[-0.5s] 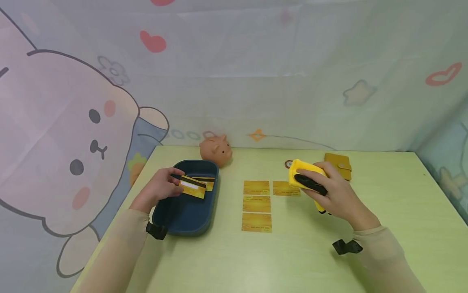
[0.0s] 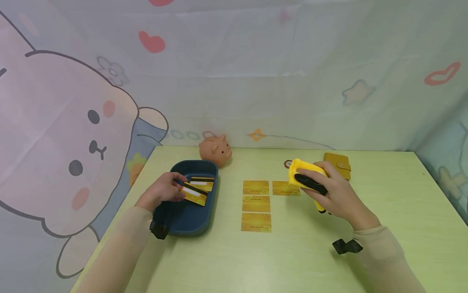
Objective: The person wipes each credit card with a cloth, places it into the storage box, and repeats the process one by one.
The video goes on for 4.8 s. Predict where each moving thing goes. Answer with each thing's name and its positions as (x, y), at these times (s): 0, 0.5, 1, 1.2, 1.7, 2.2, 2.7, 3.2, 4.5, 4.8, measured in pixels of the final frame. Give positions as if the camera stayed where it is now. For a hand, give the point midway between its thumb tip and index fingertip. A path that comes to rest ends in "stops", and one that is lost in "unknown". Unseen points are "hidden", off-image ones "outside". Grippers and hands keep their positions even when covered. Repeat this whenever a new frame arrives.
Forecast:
gold credit card: (193, 193) (195, 195) (197, 198) (199, 199) (199, 199) (199, 199) (200, 192) (200, 184) stops
left hand: (188, 186) (189, 188) (190, 191) (191, 191) (192, 192) (192, 192) (191, 184) (191, 178) (210, 162) (238, 170)

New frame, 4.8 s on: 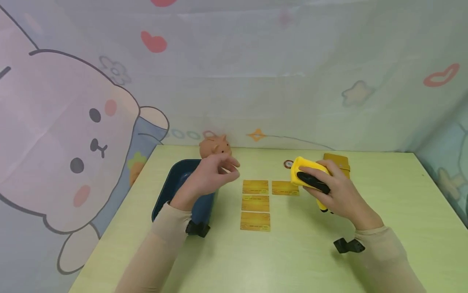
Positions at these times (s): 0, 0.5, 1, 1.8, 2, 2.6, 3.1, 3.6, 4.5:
yellow and black barcode scanner: (311, 177) (316, 175) (318, 175) (318, 175) (318, 175) (318, 176) (317, 176) (315, 176) (294, 186)
left hand: (238, 169) (273, 187) (274, 184) (275, 184) (276, 184) (275, 184) (276, 176) (280, 175) (268, 185)
right hand: (297, 178) (302, 176) (305, 177) (305, 176) (305, 177) (305, 176) (304, 176) (302, 178) (283, 187)

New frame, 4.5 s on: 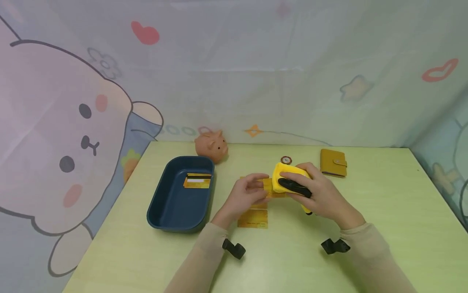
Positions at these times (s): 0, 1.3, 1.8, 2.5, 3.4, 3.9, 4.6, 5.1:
yellow and black barcode scanner: (292, 183) (289, 185) (296, 183) (306, 177) (307, 175) (305, 176) (291, 183) (283, 186)
gold credit card: (275, 189) (268, 182) (269, 179) (265, 179) (261, 178) (268, 179) (271, 186) (267, 184)
left hand: (265, 182) (261, 176) (257, 173) (252, 178) (256, 176) (256, 179) (263, 180) (269, 180)
right hand: (280, 184) (278, 185) (287, 183) (294, 178) (296, 176) (294, 177) (279, 183) (273, 187)

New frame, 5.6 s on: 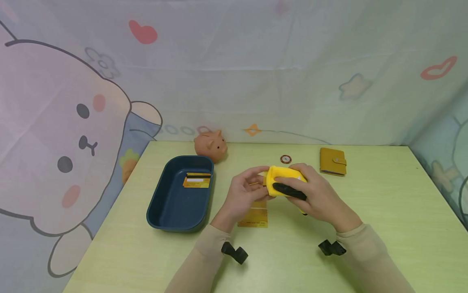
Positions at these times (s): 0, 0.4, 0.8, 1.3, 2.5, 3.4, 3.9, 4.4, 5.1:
yellow and black barcode scanner: (287, 186) (290, 183) (294, 182) (297, 181) (306, 173) stops
gold credit card: (264, 182) (267, 181) (269, 179) (270, 178) (269, 180) (242, 172) (206, 163) (188, 175) (187, 194)
left hand: (267, 176) (264, 175) (262, 173) (259, 172) (257, 176) (230, 166) (196, 158) (179, 168) (182, 186)
right hand: (275, 186) (279, 183) (283, 183) (286, 182) (294, 174) stops

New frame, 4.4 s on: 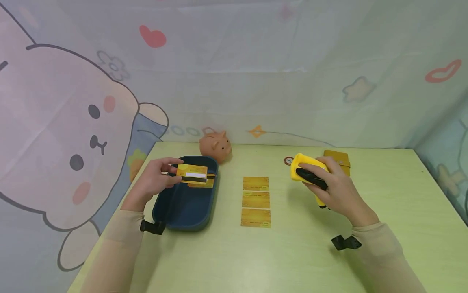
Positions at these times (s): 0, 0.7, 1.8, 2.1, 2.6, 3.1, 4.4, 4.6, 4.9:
gold credit card: (192, 174) (192, 193) (199, 194) stops
left hand: (184, 168) (186, 186) (191, 189) (191, 187) (195, 176) (224, 176) (258, 215) (254, 215) (252, 214)

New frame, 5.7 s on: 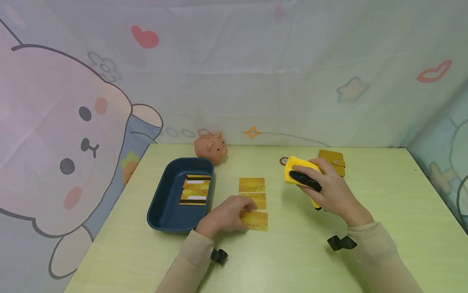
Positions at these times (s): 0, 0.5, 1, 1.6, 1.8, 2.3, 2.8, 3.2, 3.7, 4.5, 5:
yellow and black barcode scanner: (304, 177) (305, 176) (305, 176) (303, 177) (301, 178) (287, 186) (277, 186) (274, 186) (277, 186) (291, 180) (295, 176)
gold credit card: (254, 221) (254, 220) (256, 221) (265, 209) (267, 206) (272, 202) (268, 198) (262, 191) (255, 181) (258, 179) (261, 180)
left hand: (249, 214) (249, 216) (251, 215) (254, 198) (255, 194) (260, 189) (261, 184) (259, 178) (253, 176) (248, 173) (248, 174)
right hand: (291, 177) (292, 178) (293, 177) (291, 178) (288, 180) (276, 186) (268, 187) (265, 187) (268, 187) (280, 181) (283, 177)

